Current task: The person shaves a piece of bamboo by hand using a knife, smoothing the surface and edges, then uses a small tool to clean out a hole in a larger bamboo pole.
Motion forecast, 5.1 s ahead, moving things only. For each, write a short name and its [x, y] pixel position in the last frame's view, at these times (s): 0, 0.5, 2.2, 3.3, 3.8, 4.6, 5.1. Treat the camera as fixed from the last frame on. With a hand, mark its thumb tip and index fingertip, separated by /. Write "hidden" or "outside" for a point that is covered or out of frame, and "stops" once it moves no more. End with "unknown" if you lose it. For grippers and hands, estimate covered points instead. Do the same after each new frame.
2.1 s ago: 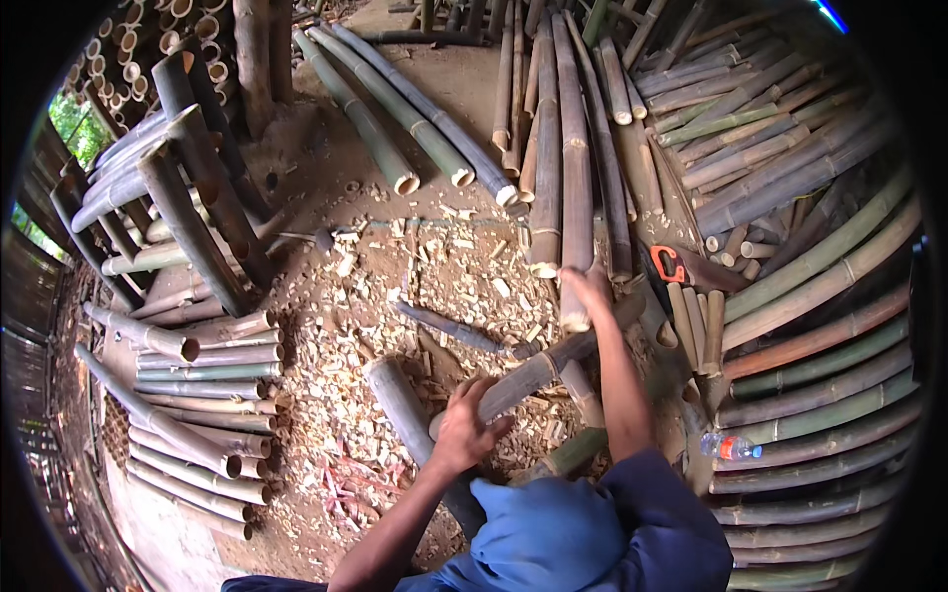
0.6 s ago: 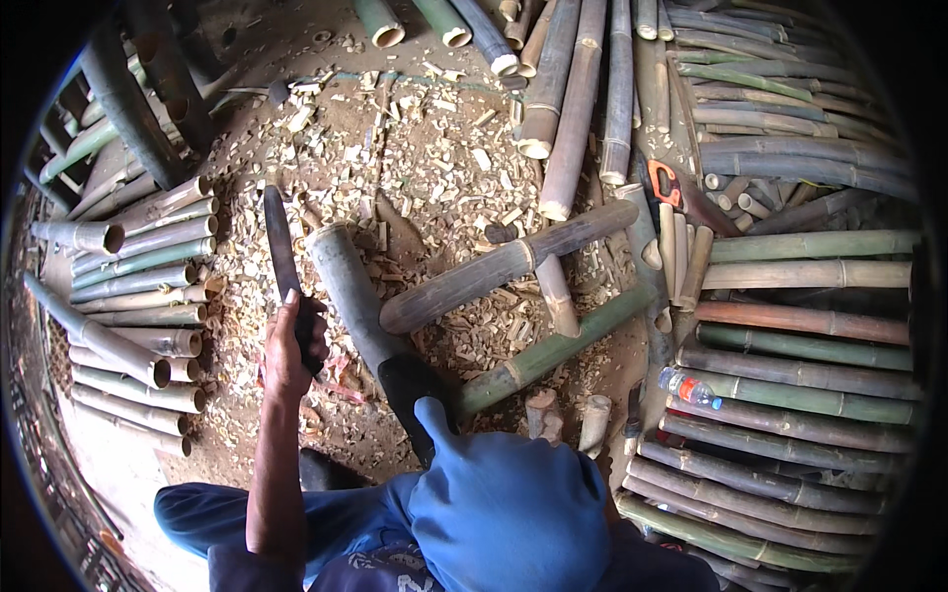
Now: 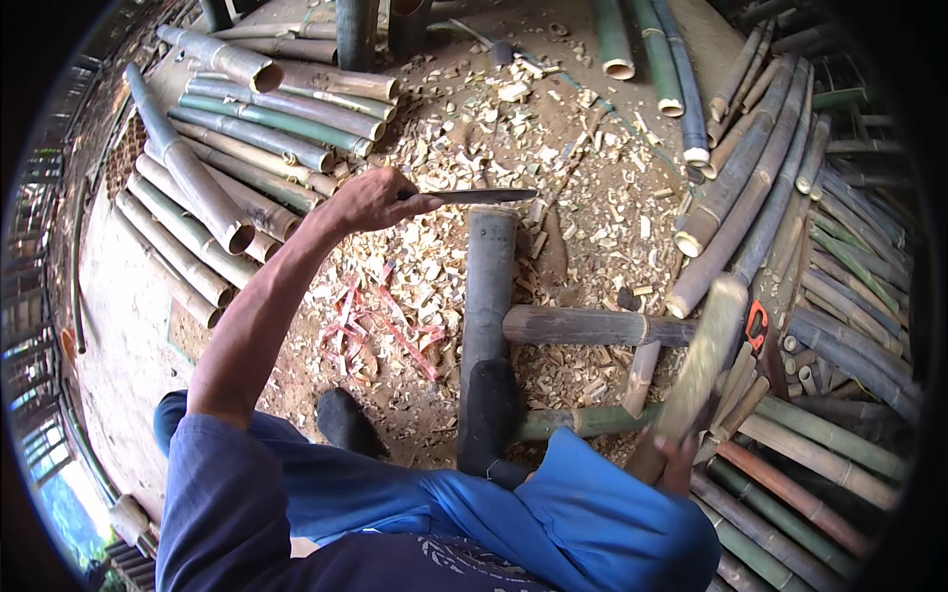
large knife with dark handle: [462, 197] [444, 163] [462, 206] stops
short pale bamboo mallet: [693, 377] [582, 290] [628, 292] [642, 238] [644, 238] [721, 120] [739, 124]
left hand: [439, 207]/[411, 213] [420, 181]/[395, 190] [442, 210]/[415, 210] [441, 212]/[412, 213] [442, 211]/[419, 208] [438, 217]/[408, 215] [443, 220]/[417, 216]
right hand: [663, 440]/[668, 415] [589, 364]/[613, 322] [617, 335]/[619, 295] [636, 297]/[639, 242] [636, 298]/[643, 237] [671, 140]/[704, 85] [699, 124]/[707, 92]

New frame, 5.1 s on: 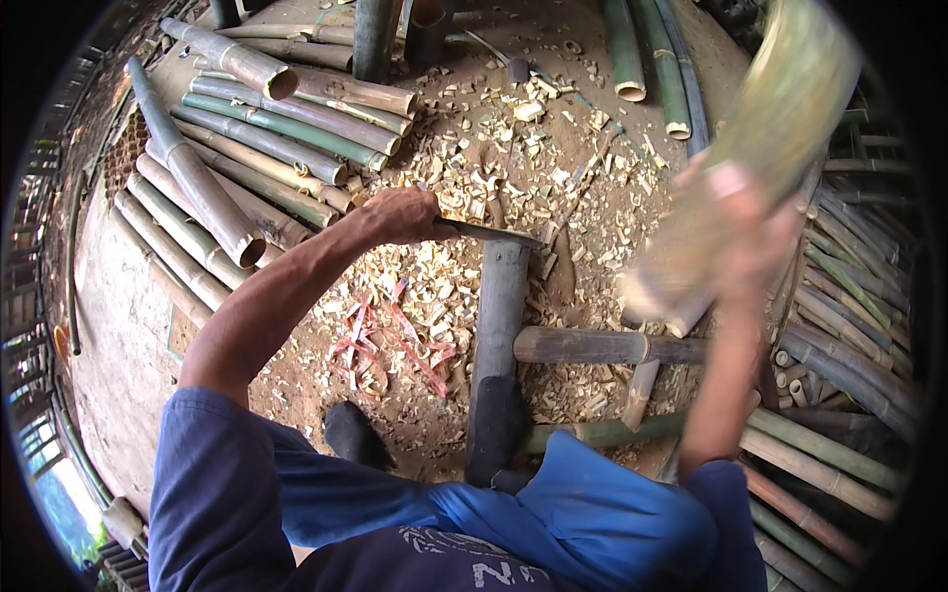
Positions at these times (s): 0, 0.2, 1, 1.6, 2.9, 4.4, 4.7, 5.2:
large knife with dark handle: [476, 231] [472, 234] [469, 236] [472, 273] [459, 293] [458, 291] [458, 289] [461, 281]
short pale bamboo mallet: [748, 163] [572, 262] [630, 253] [642, 291] [544, 382] [538, 365] [544, 342] [567, 291]
left hand: [454, 237]/[426, 232] [452, 239]/[424, 237] [430, 254]/[416, 249] [432, 278]/[420, 262] [408, 285]/[403, 293] [410, 284]/[405, 288] [411, 283]/[406, 284] [410, 282]/[408, 280]
right hand: [719, 174]/[726, 137] [564, 284]/[571, 248] [639, 288]/[621, 254] [639, 311]/[628, 306] [579, 348]/[564, 324] [575, 338]/[559, 312] [573, 344]/[558, 311] [594, 297]/[581, 265]

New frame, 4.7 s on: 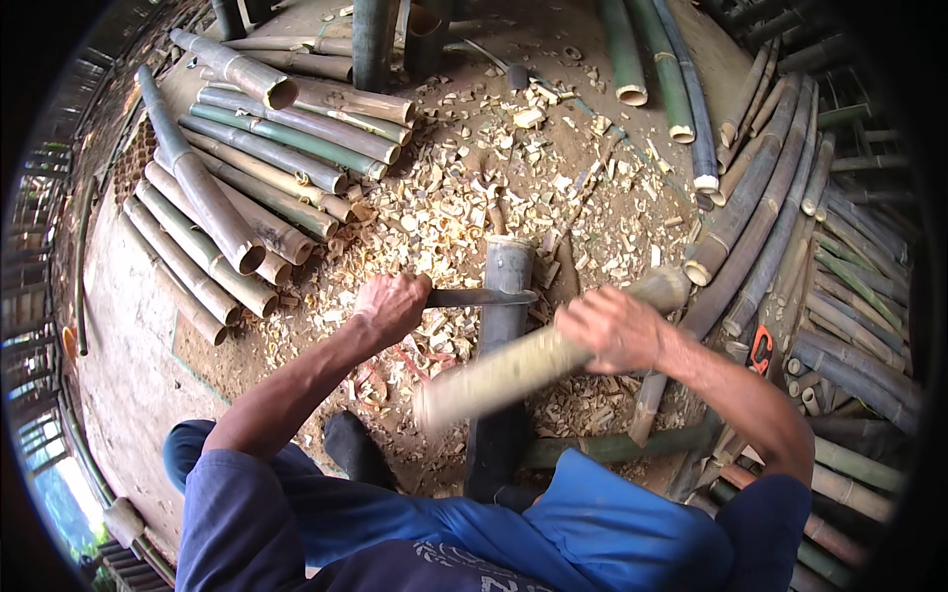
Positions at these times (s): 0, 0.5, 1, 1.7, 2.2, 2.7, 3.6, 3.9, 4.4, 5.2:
large knife with dark handle: [464, 297] [467, 289] [466, 288] [465, 286] [488, 232] [484, 234] [475, 239] [482, 244] [473, 246] [479, 293]
short pale bamboo mallet: [551, 352] [576, 300] [562, 323] [572, 336] [650, 282] [647, 291] [604, 234] [569, 286] [562, 285] [634, 266]
left hand: [416, 290]/[411, 292] [415, 290]/[413, 287] [418, 286]/[415, 280] [426, 279]/[417, 270] [457, 240]/[430, 241] [458, 240]/[430, 236] [446, 243]/[419, 240] [464, 248]/[440, 245] [456, 250]/[427, 254] [436, 287]/[431, 280]
right hand: [581, 355]/[565, 320] [604, 306]/[590, 272] [593, 335]/[578, 292] [612, 346]/[591, 296] [635, 320]/[651, 278] [636, 328]/[644, 291] [596, 271]/[617, 221] [571, 307]/[592, 268] [559, 312]/[578, 269] [626, 295]/[632, 260]

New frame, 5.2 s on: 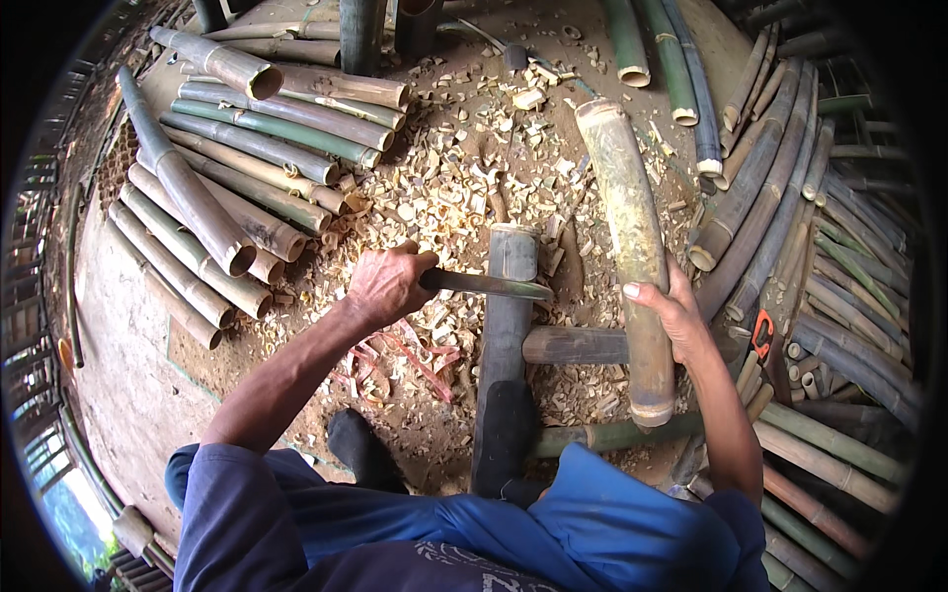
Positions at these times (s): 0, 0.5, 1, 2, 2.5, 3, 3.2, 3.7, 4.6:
large knife with dark handle: [478, 284] [473, 272] [471, 286] [471, 283] [465, 279] [464, 267] [472, 267] [473, 230] [463, 236]
short pale bamboo mallet: [640, 255] [638, 268] [553, 339] [572, 311] [552, 348] [577, 274] [588, 240] [641, 262] [572, 279]
left hand: [434, 280]/[428, 272] [433, 275]/[416, 273] [418, 275]/[406, 282] [419, 277]/[414, 274] [413, 270]/[411, 272] [421, 260]/[417, 258] [447, 277]/[447, 262] [436, 240]/[408, 235] [436, 245]/[409, 236]
right hand: [633, 286]/[636, 248] [628, 298]/[632, 262] [600, 346]/[589, 290] [600, 313]/[581, 272] [590, 342]/[563, 303] [601, 291]/[591, 249] [624, 282]/[637, 242] [628, 298]/[638, 256] [566, 309]/[582, 224]

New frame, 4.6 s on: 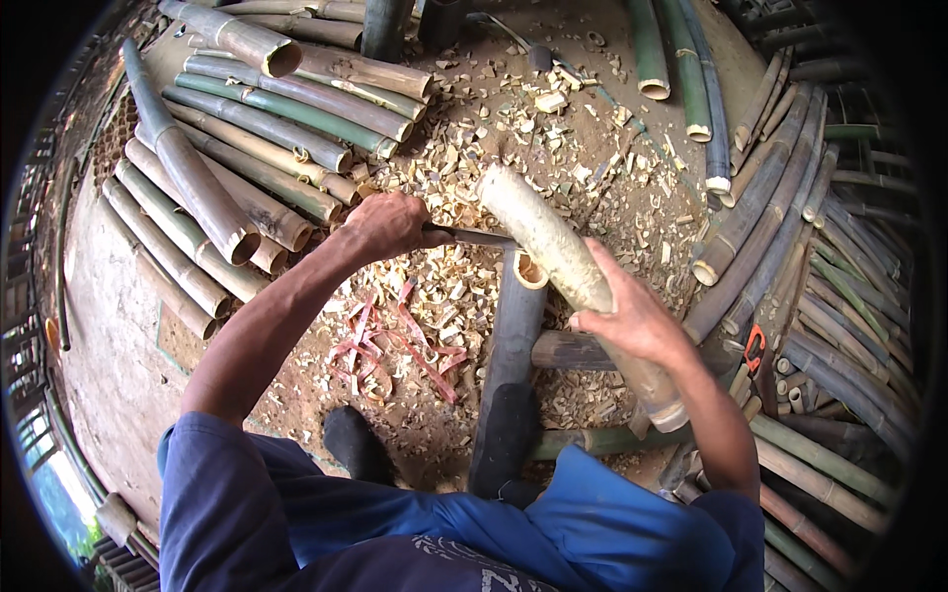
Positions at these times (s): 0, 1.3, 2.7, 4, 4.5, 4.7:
large knife with dark handle: [474, 237] [460, 283] [482, 235] [441, 248] [501, 242] [498, 241]
short pale bamboo mallet: [585, 289] [574, 295] [626, 226] [576, 284] [641, 295] [634, 295]
left hand: [446, 244]/[418, 232] [408, 278]/[403, 279] [448, 239]/[407, 235] [434, 252]/[405, 247] [483, 252]/[447, 250] [472, 249]/[441, 249]
right hand: [578, 318]/[598, 235] [595, 319]/[566, 268] [606, 259]/[630, 203] [570, 312]/[580, 235] [629, 318]/[654, 261] [623, 333]/[654, 267]

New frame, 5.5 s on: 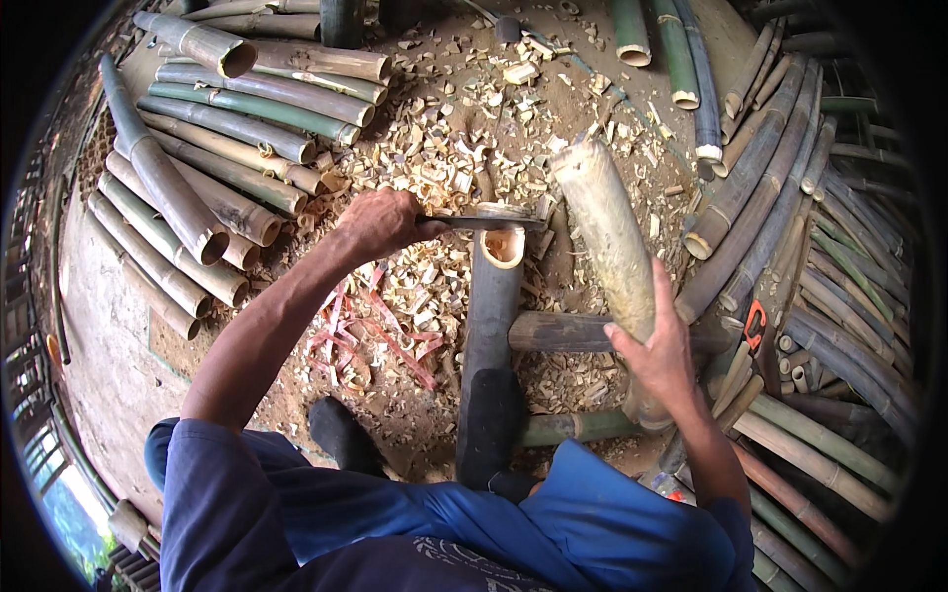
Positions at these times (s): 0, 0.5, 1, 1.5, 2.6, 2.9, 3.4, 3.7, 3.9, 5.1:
large knife with dark handle: [474, 222] [468, 224] [452, 260] [466, 260] [428, 244] [476, 223] [480, 228] [482, 228] [484, 229] [442, 248]
short pale bamboo mallet: [624, 278] [619, 303] [640, 308] [604, 324] [637, 267] [661, 264] [630, 279] [634, 282] [631, 298] [616, 268]
left hand: [443, 233]/[409, 235] [436, 231]/[410, 231] [431, 263]/[405, 248] [420, 260]/[406, 257] [432, 251]/[420, 243] [453, 237]/[427, 235] [454, 239]/[427, 239] [451, 239]/[427, 242] [453, 234]/[424, 243] [404, 257]/[413, 231]
right hand: [614, 326]/[658, 252] [623, 361]/[651, 283] [630, 350]/[657, 277] [632, 341]/[631, 281] [660, 311]/[671, 254] [647, 296]/[669, 254] [623, 322]/[646, 266] [626, 325]/[651, 269] [634, 331]/[655, 277] [615, 324]/[637, 268]

